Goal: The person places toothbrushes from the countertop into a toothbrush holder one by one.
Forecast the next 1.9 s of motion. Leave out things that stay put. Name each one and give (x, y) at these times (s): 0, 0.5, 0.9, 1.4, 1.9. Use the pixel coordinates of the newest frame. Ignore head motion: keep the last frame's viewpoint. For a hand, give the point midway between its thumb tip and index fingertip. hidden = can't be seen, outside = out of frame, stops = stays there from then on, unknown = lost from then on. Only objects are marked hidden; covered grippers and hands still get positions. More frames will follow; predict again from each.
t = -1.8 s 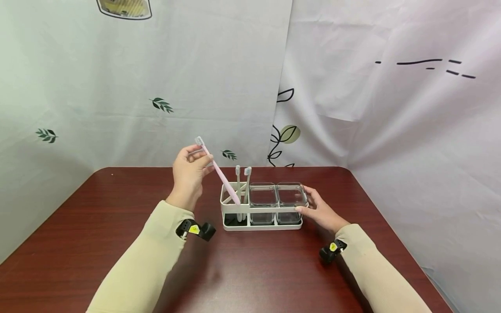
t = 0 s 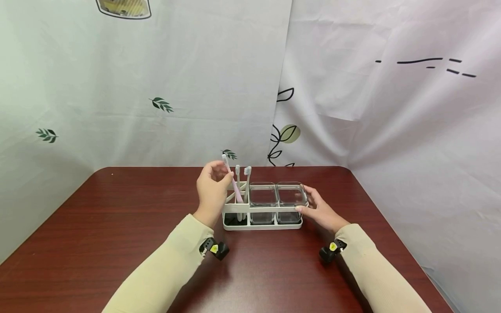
pink toothbrush: (234, 185) (236, 190) (238, 192) stops
left hand: (224, 169) (228, 175) (230, 180) (230, 183) (231, 185)

